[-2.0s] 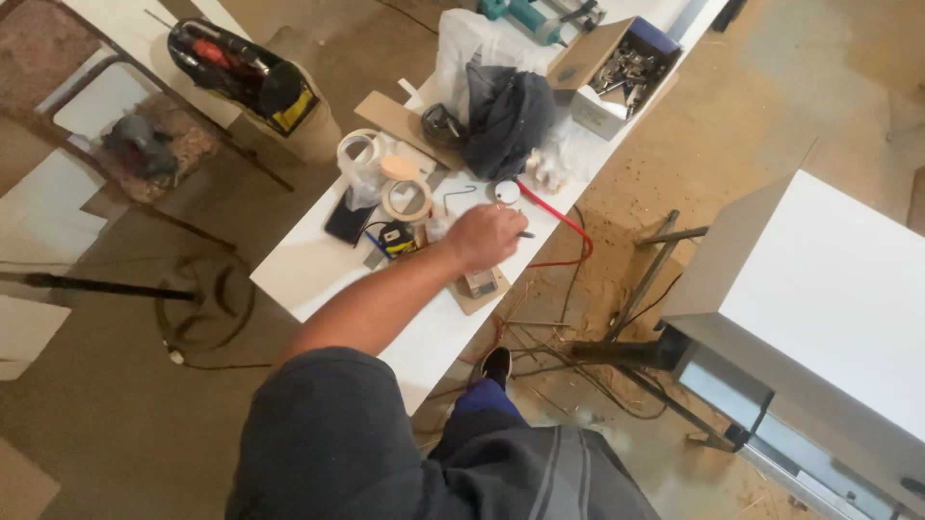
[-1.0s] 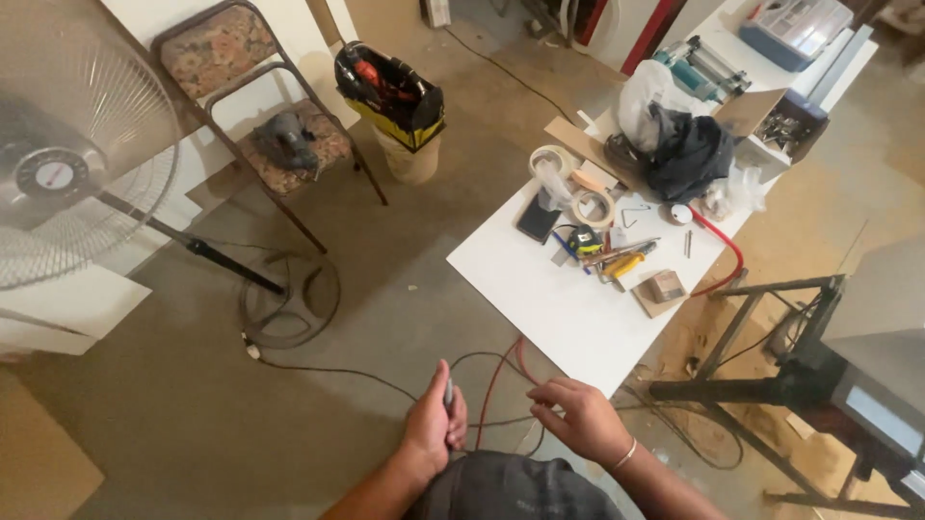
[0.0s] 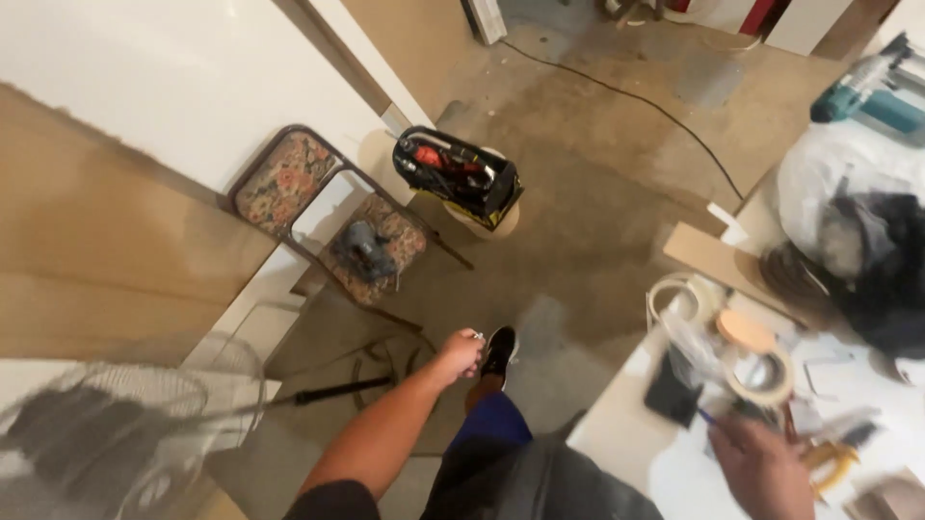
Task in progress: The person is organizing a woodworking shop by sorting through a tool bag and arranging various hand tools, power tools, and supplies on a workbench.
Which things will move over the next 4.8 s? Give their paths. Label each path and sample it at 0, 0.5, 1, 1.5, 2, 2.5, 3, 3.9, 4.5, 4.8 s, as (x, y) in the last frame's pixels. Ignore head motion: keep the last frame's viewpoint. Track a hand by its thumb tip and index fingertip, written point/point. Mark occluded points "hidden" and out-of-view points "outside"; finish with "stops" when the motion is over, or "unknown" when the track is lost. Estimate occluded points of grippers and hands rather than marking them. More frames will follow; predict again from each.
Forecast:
yellow-handled pliers: (834, 456) (834, 456) (834, 456) (834, 456) (839, 459) (655, 495) stops
brown-handled screwdriver: (796, 437) (796, 437) (796, 437) (796, 437) (796, 437) (851, 446) (733, 490) (690, 498) stops
red pencil: hidden hidden hidden (780, 415) (780, 415) (789, 423) (799, 432) (713, 484) (709, 510) (709, 510)
blue pencil: (718, 428) (718, 428) (718, 428) (718, 428) (718, 428) (718, 428) (718, 428) (747, 450) (718, 507) (718, 507)
black and yellow tape measure: (745, 420) (745, 420) (745, 420) (745, 420) (745, 420) (745, 420) (745, 420) (745, 420) (754, 390) (783, 365)
silver hex key: hidden hidden hidden hidden hidden hidden (787, 444) (787, 444) (787, 444) (768, 441)
silver hex key: hidden hidden hidden hidden hidden hidden (793, 457) (793, 457) (793, 457) (763, 438)
left hand: (480, 342)/(481, 345) (466, 183)/(467, 189) (480, 230)/(478, 225) (592, 297)/(564, 295) (753, 459)/(746, 439) (824, 458)/(806, 448) (705, 482)/(711, 477) (735, 439)/(765, 425) (757, 415)/(794, 394) (779, 392)/(816, 379)

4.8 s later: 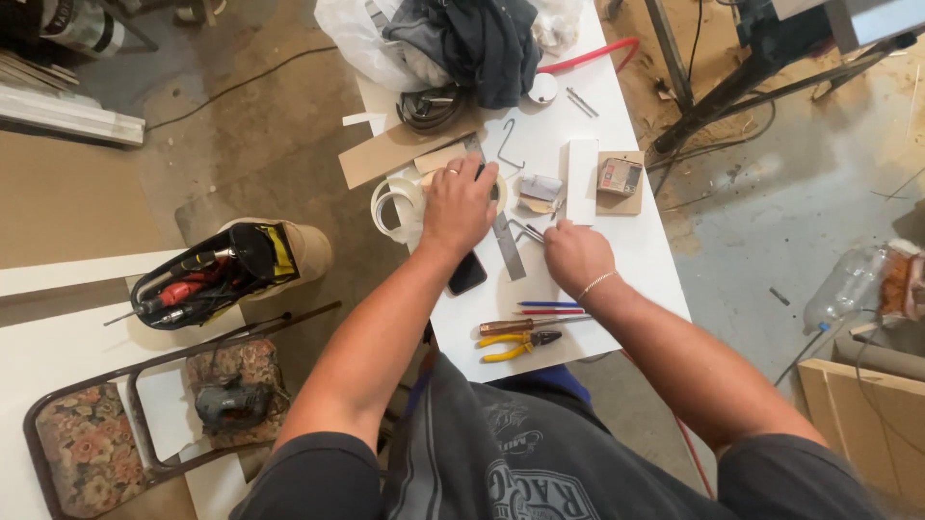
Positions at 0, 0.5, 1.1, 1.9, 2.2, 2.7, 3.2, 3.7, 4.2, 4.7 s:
silver hex key: (535, 231) (555, 261) (561, 268) (566, 273) stops
silver hex key: (528, 235) (551, 274) (560, 277) (570, 283) stops
short metal driver bits: (581, 103) (581, 103) (581, 103) (581, 103) (581, 103) (581, 103) (579, 101) (620, 108) (570, 207) (559, 275)
left hand: (493, 202)/(495, 173) (529, 251)/(527, 253) (544, 258)/(545, 255) (453, 422)/(448, 418) (423, 417)/(407, 418) (503, 341)/(506, 344) (518, 249)/(529, 259) (522, 288)/(538, 301) (509, 234)/(536, 234) (549, 248)/(566, 267)
right hand: (551, 247)/(556, 248) (580, 282)/(583, 279) (574, 271)/(579, 265) (630, 328)/(626, 310) (561, 270)/(567, 261) (554, 217)/(559, 221) (566, 126)/(571, 110) (622, 114)/(631, 109) (573, 212)/(562, 198) (595, 75)/(592, 63)

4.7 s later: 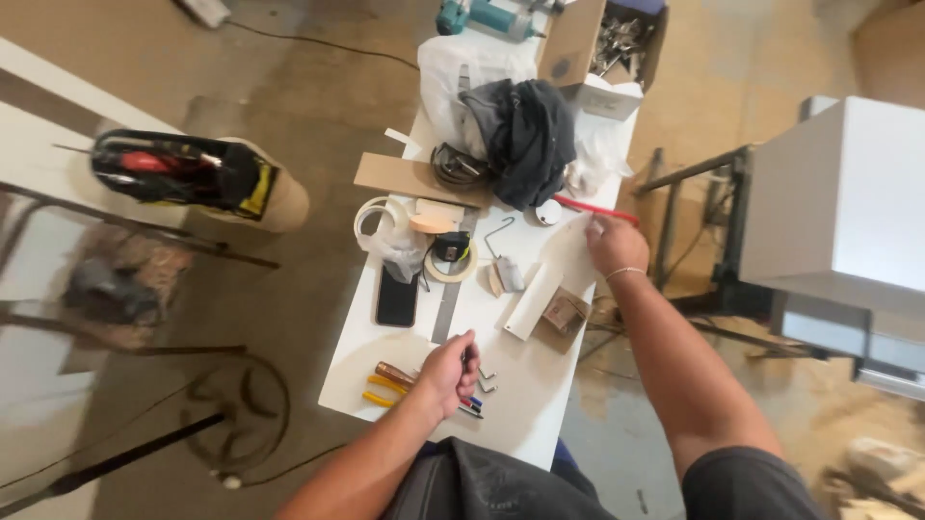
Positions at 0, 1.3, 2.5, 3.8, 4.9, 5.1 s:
white glue bottle: hidden hidden (546, 155) (655, 110) (624, 106) (624, 106)
large white plastic bag: (462, 79) (462, 79) (462, 79) (462, 79) (479, 91) (478, 98)
short metal driver bits: (467, 358) (477, 350) (422, 408) (418, 464) (429, 488) (429, 493)
left hand: (471, 331)/(474, 354) (461, 321)/(485, 336) (417, 379)/(429, 396) (413, 434)/(430, 450) (417, 452)/(438, 468) (417, 463)/(436, 477)
right hand: (585, 227)/(589, 218) (524, 195)/(571, 162) (868, 203)/(837, 208) (640, 123)/(654, 111) (507, 122)/(500, 121) (525, 81)/(516, 82)

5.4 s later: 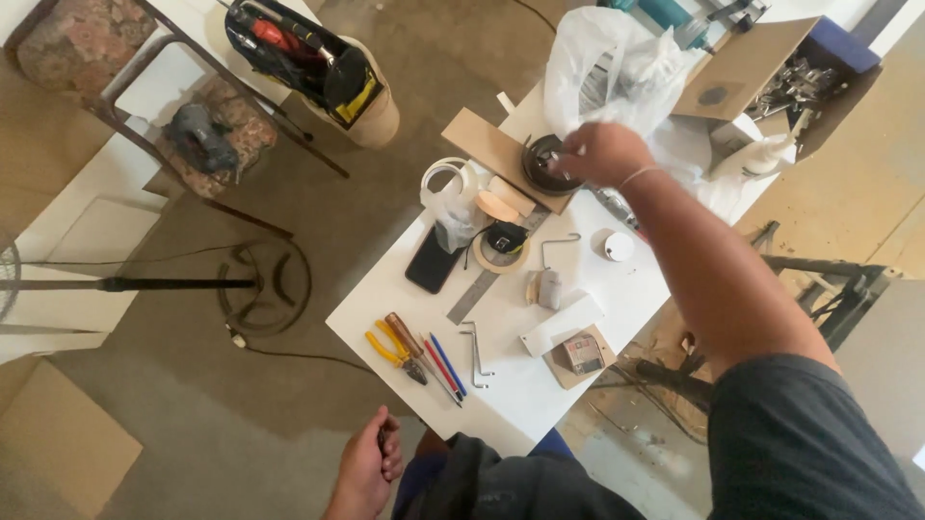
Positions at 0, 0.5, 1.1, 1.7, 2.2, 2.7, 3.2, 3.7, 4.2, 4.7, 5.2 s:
black and yellow tape measure: (504, 237) (504, 237) (504, 237) (504, 237) (504, 237) (504, 237) (523, 269) (543, 302) stops
dark coil of edge banding: (551, 165) (618, 73) (527, 229) (501, 306) (452, 271) (427, 293) stops
black smartphone: (434, 260) (434, 260) (434, 260) (440, 253) (412, 297) stops
masking tape roll: (500, 250) (500, 250) (500, 250) (500, 250) (500, 250) (495, 248) (516, 272) (528, 280) (409, 286) (410, 297) (410, 297)
small clear plastic bag: (455, 215) (455, 215) (455, 215) (455, 215) (455, 215) (455, 215) (472, 222) (447, 170) (421, 196) (458, 296) (500, 346)
left hand: (384, 406)/(394, 427) (391, 390)/(400, 412) (410, 384)/(414, 404) (445, 279)/(414, 263) (379, 307)/(388, 276) (385, 232)/(386, 206) (450, 210)/(448, 211) (438, 164)/(437, 167) (411, 196)/(411, 198) (445, 274)/(456, 272) (493, 210)/(483, 206)
right hand: (561, 163)/(574, 146) (633, 92)/(636, 100) (531, 270)/(532, 264) (489, 349)/(494, 344) (432, 309)/(436, 309) (463, 277)/(473, 266) (513, 285)/(520, 282) (551, 286)/(541, 291) (396, 314)/(398, 309) (464, 292)/(475, 277) (511, 346)/(517, 339)

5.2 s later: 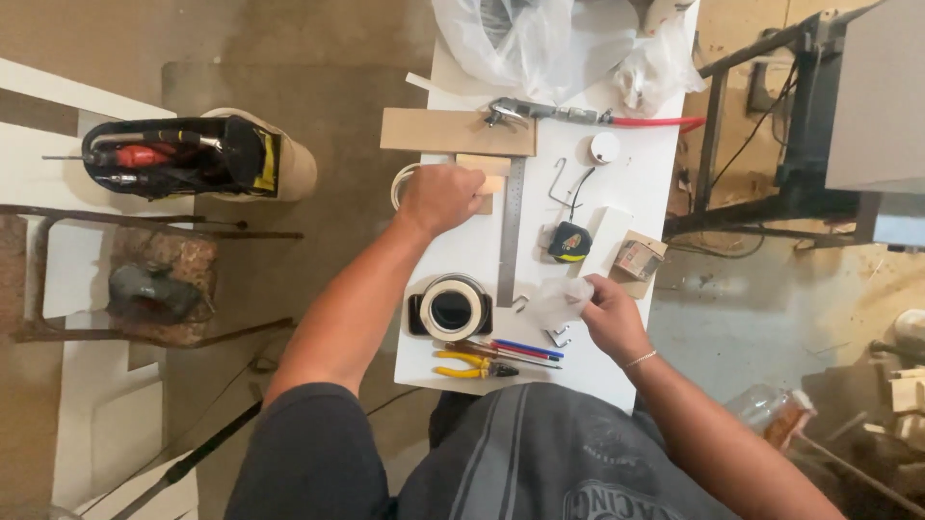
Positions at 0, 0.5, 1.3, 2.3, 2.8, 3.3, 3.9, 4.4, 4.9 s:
small clear plastic bag: (556, 302) (550, 294) (635, 163) (636, 307) (657, 348) (689, 407) outside hidden hidden
orange round disc: (484, 185) (473, 249) stops
white coil of edge banding: (410, 186) (423, 190) (446, 294) (457, 315) stops
left hand: (475, 190)/(463, 192) (434, 196)/(405, 181) (435, 272)/(436, 266) (652, 349)/(625, 314) (649, 361)/(645, 378) (743, 451)/(730, 453) (649, 388)/(657, 395) (654, 355)/(670, 365) (644, 305)/(646, 314)
right hand: (569, 297)/(569, 288) (568, 291)/(565, 279) (656, 176)/(655, 170) (634, 307)/(625, 285) (728, 356)/(719, 345) (742, 441)/(729, 423) (884, 19)/(863, 2) outside outside

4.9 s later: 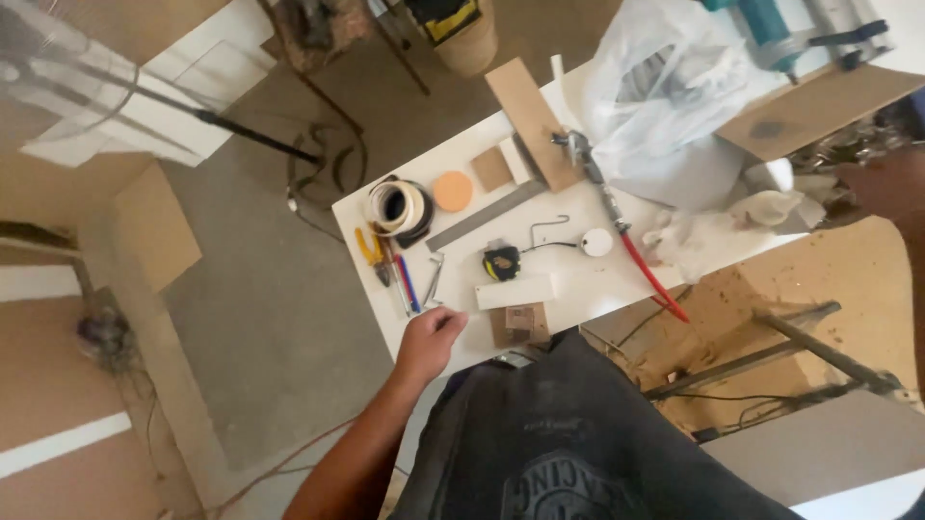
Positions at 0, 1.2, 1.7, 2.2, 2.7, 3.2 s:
black and yellow tape measure: (500, 261) (500, 261) (500, 261) (500, 261) (507, 255) (448, 277)
left hand: (465, 315)/(464, 326) (463, 247)/(455, 223) (449, 245)/(454, 246) (451, 255)/(449, 247) (502, 268)/(495, 251) (451, 285)/(447, 269)
right hand: (840, 165)/(872, 179) (901, 194)/outside (563, 110)/(566, 98) (526, 134)/(543, 98) (517, 336)/(528, 332) (499, 276)/(504, 264)

